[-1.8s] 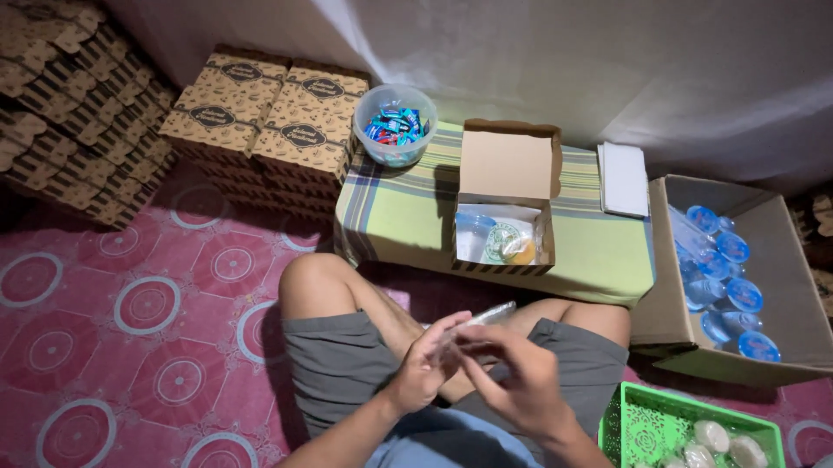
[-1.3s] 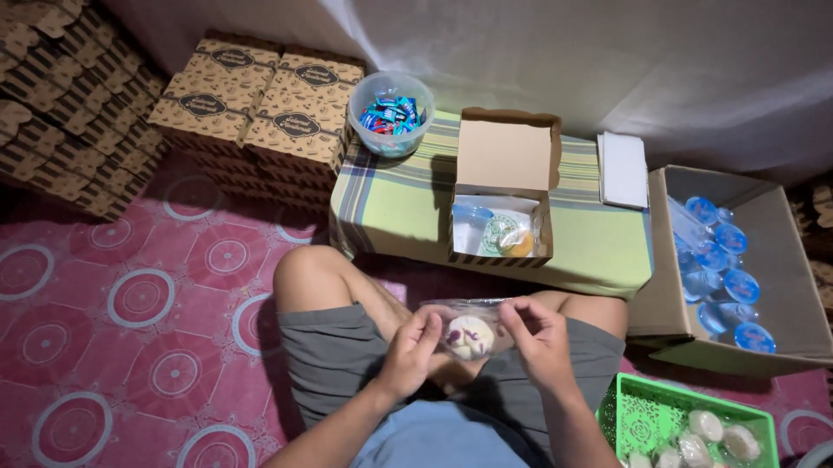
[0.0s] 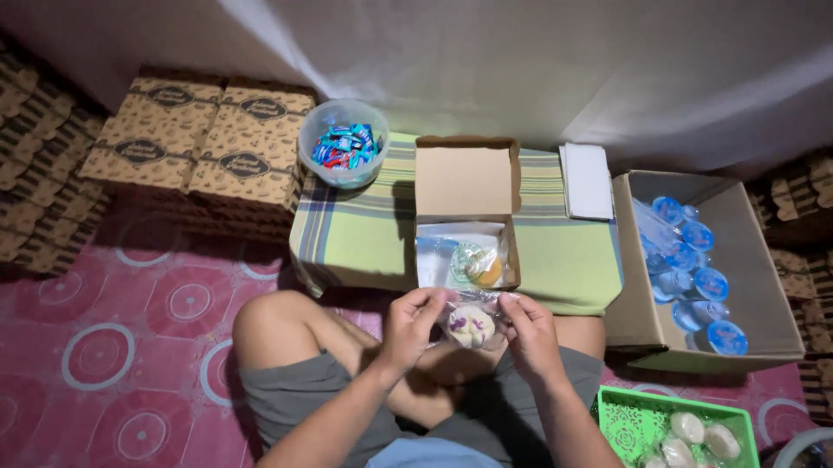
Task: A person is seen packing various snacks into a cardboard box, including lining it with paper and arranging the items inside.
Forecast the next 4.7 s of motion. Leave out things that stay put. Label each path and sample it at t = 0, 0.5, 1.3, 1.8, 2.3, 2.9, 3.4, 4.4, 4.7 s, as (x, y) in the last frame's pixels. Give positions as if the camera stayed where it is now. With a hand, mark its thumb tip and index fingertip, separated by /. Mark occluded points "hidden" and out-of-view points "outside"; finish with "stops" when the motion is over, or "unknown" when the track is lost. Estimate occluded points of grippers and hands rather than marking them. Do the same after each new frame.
wrapped white and purple cake: (470, 324) (472, 286) (483, 245) (485, 244) (490, 252) (484, 264) (486, 226) (480, 223) (477, 226)
left hand: (445, 295)/(452, 295) (447, 258)/(451, 250) (468, 249)/(467, 244) (481, 249)/(477, 229) (483, 267)/(477, 234) (478, 262)/(461, 250) (475, 221)/(464, 216) (476, 243)/(470, 216) (457, 220)/(438, 200)
right hand: (501, 289)/(493, 306) (504, 268)/(495, 260) (508, 245)/(503, 236) (503, 246)/(502, 226) (509, 247)/(502, 229) (502, 261)/(496, 244) (511, 234)/(503, 216) (488, 241)/(495, 215) (505, 227)/(520, 188)

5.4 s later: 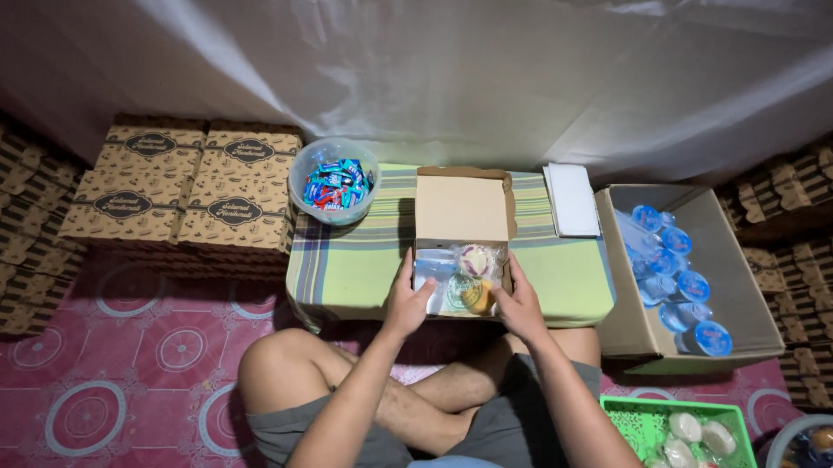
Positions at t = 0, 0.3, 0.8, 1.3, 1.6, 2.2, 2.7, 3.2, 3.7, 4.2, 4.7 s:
blue wrapped candy: hidden hidden hidden hidden hidden (321, 168) (433, 378) (443, 386) (465, 359) (472, 289) (472, 290)
left hand: (434, 278)/(409, 248) (438, 291)/(410, 251) (359, 234)/(347, 218) (317, 176)/(315, 172) (315, 175)/(313, 161) (325, 171)/(310, 149) (430, 380)/(407, 340) (443, 406)/(437, 374) (454, 364)/(459, 353) (465, 283)/(462, 284) (467, 297)/(459, 292)
right hand: (494, 289)/(511, 252) (521, 280)/(545, 251) (524, 298)/(525, 270) (521, 280)/(535, 260) (521, 278)/(534, 258) (521, 279)/(537, 257) (448, 380)/(442, 370) (460, 382)/(458, 376) (479, 361)/(474, 354) (489, 291)/(485, 286) (486, 298)/(484, 293)

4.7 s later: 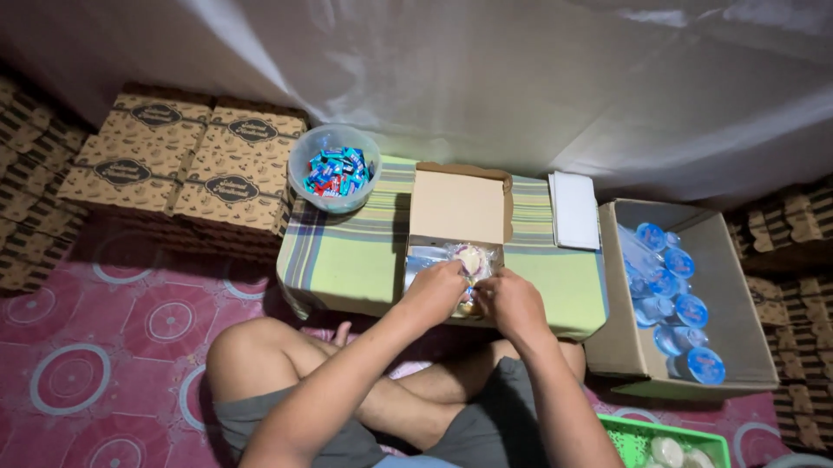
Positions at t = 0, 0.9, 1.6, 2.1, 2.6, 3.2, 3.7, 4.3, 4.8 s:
patterned cardboard snack box: (456, 255) (456, 255) (459, 258) (460, 257) (460, 262) (464, 269) (459, 278) stops
left hand: (464, 296)/(457, 290) (393, 231)/(392, 224) (424, 220)/(420, 217) (427, 237)/(417, 218) (402, 249)/(414, 223) (400, 254)/(417, 229) (439, 326)/(444, 269) (436, 319)/(440, 282) (452, 298)/(438, 253)
right hand: (483, 299)/(481, 294) (533, 263)/(531, 252) (498, 227)/(500, 227) (504, 237)/(505, 224) (518, 260)/(512, 243) (522, 265)/(515, 249) (482, 326)/(489, 277) (487, 327)/(479, 298) (499, 292)/(517, 253)

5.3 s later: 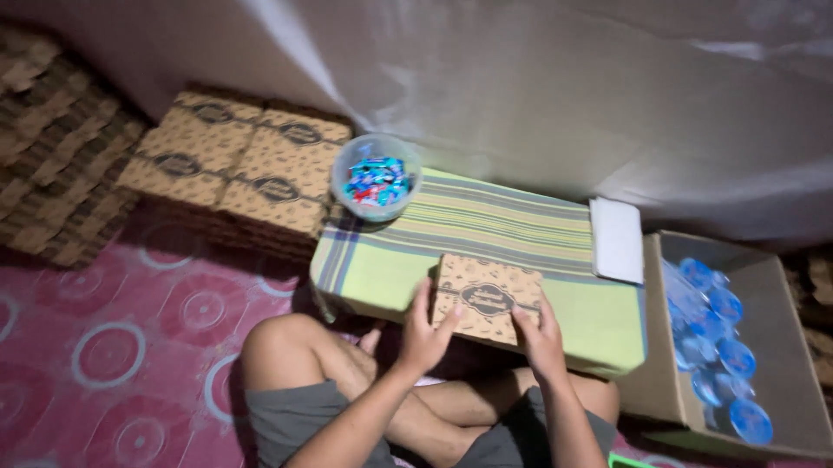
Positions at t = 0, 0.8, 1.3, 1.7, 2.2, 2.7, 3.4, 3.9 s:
patterned cardboard snack box: (487, 300) (178, 313) (193, 288) (192, 278) (182, 277) stops
left hand: (461, 312)/(432, 279) (168, 348)/(159, 337) (179, 288)/(174, 306) (196, 284)/(186, 301) (245, 315)/(244, 324) (234, 318)/(234, 313) (234, 332)/(231, 322) (171, 298)/(173, 291)
right hand: (512, 312)/(530, 290) (365, 455)/(364, 408) unknown

